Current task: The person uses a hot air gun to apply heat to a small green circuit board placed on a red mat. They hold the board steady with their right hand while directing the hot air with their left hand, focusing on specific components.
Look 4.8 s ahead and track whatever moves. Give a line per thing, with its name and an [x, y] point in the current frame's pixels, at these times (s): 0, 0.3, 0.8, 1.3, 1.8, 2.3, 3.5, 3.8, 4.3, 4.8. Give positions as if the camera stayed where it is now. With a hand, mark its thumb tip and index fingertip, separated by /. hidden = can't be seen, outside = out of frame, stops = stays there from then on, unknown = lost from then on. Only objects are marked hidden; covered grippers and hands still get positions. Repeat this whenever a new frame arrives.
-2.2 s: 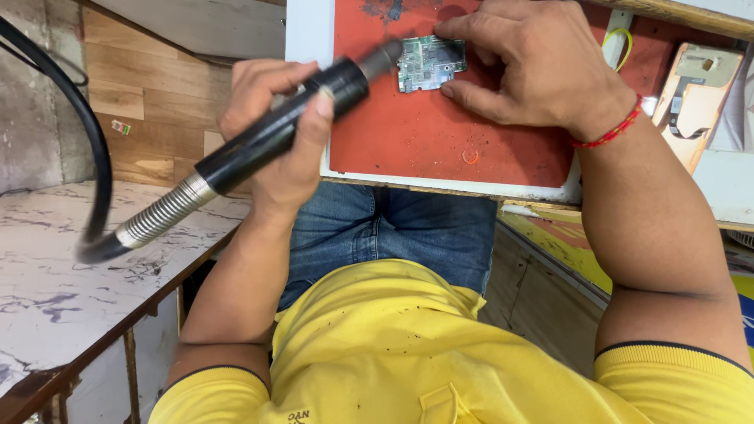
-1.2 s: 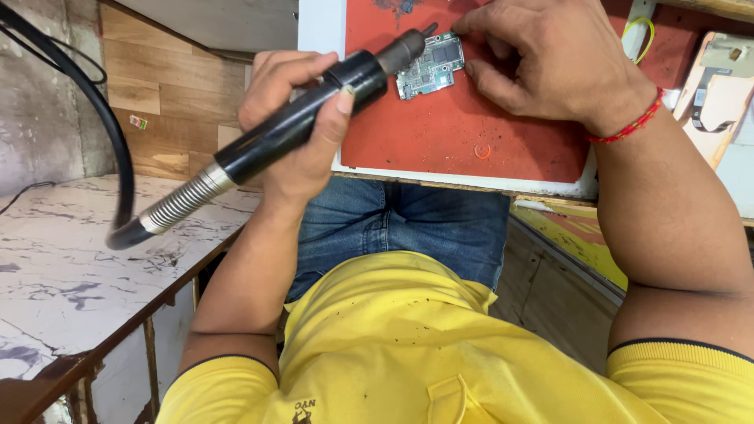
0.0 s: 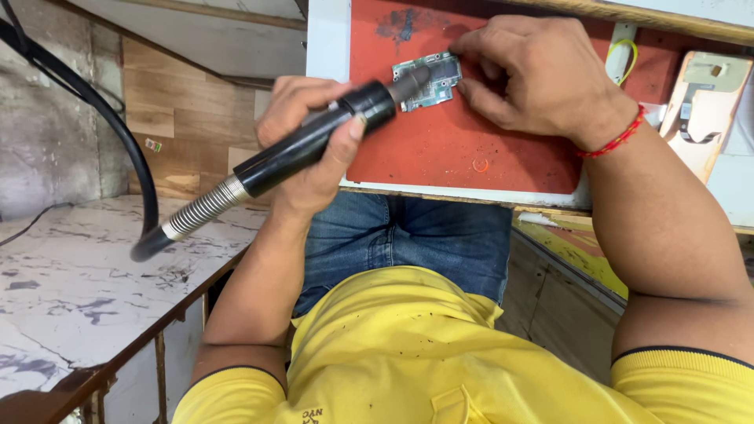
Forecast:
black hot air gun: [311, 141] [319, 152] [311, 148] [317, 143] [303, 142] [306, 153] [299, 156] [307, 163] [316, 156] [314, 145]
small green circuit board: [426, 80] [426, 80] [425, 85] [432, 73] [433, 80] [440, 71] [441, 75] [441, 78] [435, 74] [423, 71]
left hand: [366, 124]/[348, 92] [370, 135]/[353, 103] [360, 128]/[343, 99] [369, 131]/[351, 103] [357, 124]/[342, 96] [351, 134]/[339, 106] [348, 140]/[334, 108] [355, 148]/[346, 117] [365, 136]/[351, 107] [362, 123]/[348, 98]
right hand: [469, 80]/[463, 55] [467, 85]/[464, 58] [463, 89]/[463, 57] [468, 80]/[462, 42] [467, 87]/[460, 53] [459, 96]/[467, 51] [462, 102]/[458, 57] [467, 104]/[458, 55] [462, 101]/[450, 48] [461, 87]/[449, 41]

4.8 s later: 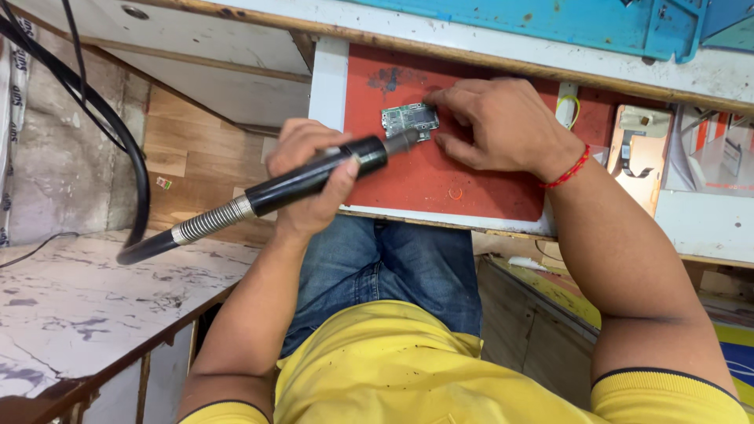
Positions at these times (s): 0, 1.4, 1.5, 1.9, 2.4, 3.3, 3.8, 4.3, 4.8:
small green circuit board: [410, 121] [412, 117] [412, 120] [415, 119] [414, 123] [429, 121] [436, 126] [430, 127] [427, 135]
left hand: [355, 160]/[343, 139] [358, 167]/[345, 142] [355, 166]/[344, 141] [363, 175]/[352, 150] [362, 162]/[348, 139] [355, 168]/[342, 146] [343, 161]/[333, 142] [347, 164]/[335, 145] [346, 169]/[336, 145]
right hand: [443, 135]/[432, 98] [451, 123]/[444, 106] [452, 124]/[445, 106] [451, 125]/[446, 105] [448, 132]/[443, 105] [452, 145]/[446, 102] [460, 143]/[450, 108] [456, 139]/[440, 106] [450, 151]/[435, 113]

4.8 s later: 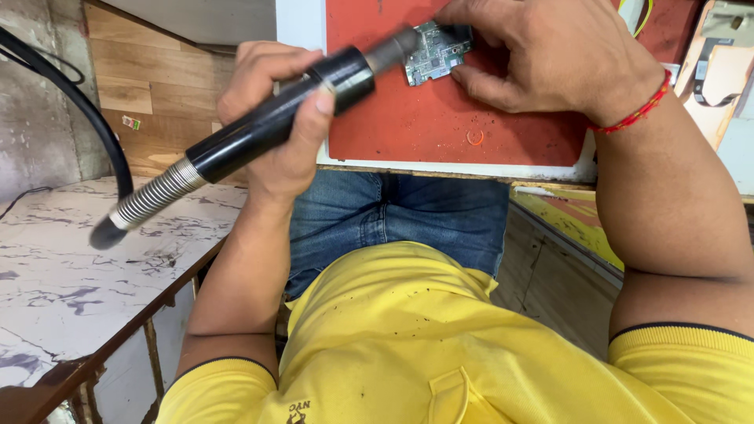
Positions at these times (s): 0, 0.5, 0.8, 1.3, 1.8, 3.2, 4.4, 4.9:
black hot air gun: [277, 117] [285, 114] [296, 129] [300, 133] [307, 136] [297, 134] [290, 137] [302, 136]
small green circuit board: [436, 51] [424, 41] [420, 41] [421, 43] [428, 37] [430, 38] [440, 40] [439, 39]
left hand: [337, 106]/[320, 72] [344, 107]/[328, 72] [350, 112]/[332, 78] [353, 112]/[337, 80] [360, 121]/[344, 85] [351, 117]/[336, 85] [341, 109]/[327, 76] [355, 109]/[341, 76]
right hand: [465, 70]/[446, 17] [467, 51]/[469, 19] [464, 50]/[454, 13] [465, 47]/[458, 12] [471, 40]/[468, 5] [456, 68]/[461, 14] [470, 69]/[454, 15] [471, 61]/[455, 9]

